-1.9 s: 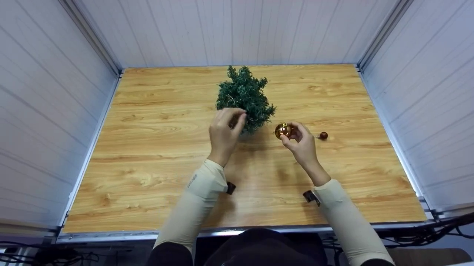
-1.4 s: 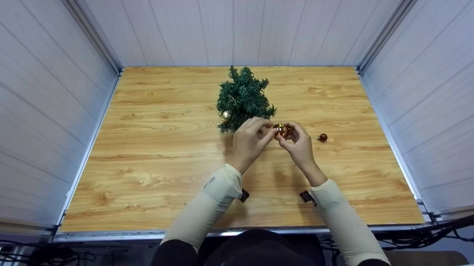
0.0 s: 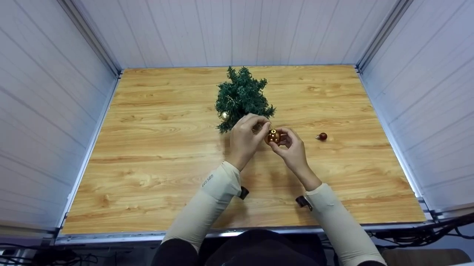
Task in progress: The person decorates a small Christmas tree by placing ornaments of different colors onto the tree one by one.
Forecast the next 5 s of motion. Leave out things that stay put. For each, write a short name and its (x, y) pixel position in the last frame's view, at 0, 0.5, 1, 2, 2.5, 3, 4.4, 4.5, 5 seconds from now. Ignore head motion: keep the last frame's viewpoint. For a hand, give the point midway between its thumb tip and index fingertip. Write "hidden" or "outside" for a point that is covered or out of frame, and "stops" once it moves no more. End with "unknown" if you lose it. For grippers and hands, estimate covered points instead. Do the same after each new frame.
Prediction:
large copper-gold ball ornament: (274, 137) (270, 140) (265, 142) (261, 145) (259, 142) (257, 138) (245, 137) stops
left hand: (266, 121) (267, 124) (264, 127) (258, 133) (253, 128) (244, 119) (237, 112) stops
right hand: (270, 134) (266, 137) (264, 135) (262, 131) (262, 129) (253, 120) (244, 117) (245, 117) (247, 114)

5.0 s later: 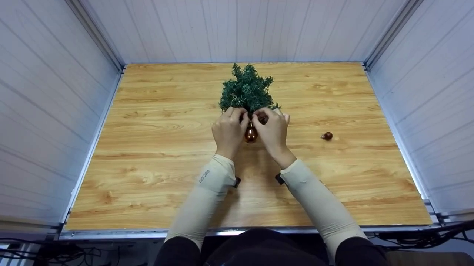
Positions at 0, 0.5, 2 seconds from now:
left hand: (242, 110) (242, 114) (233, 104)
right hand: (252, 113) (252, 116) (270, 115)

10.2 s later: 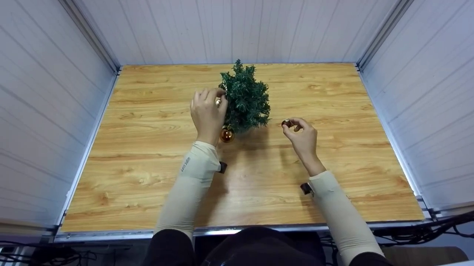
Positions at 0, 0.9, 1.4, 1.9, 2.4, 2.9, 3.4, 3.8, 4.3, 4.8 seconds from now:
small dark red ball ornament: (286, 124) (275, 126) (272, 128) (273, 128) (273, 129) (271, 131) (270, 132) (269, 133) stops
left hand: (220, 93) (238, 105) (265, 115) (271, 120) (269, 120) (267, 119) (267, 119) (267, 119) (266, 121) (265, 123)
right hand: (283, 122) (272, 124) (268, 124) (269, 125) (267, 126) (267, 128) (266, 129) (266, 126) stops

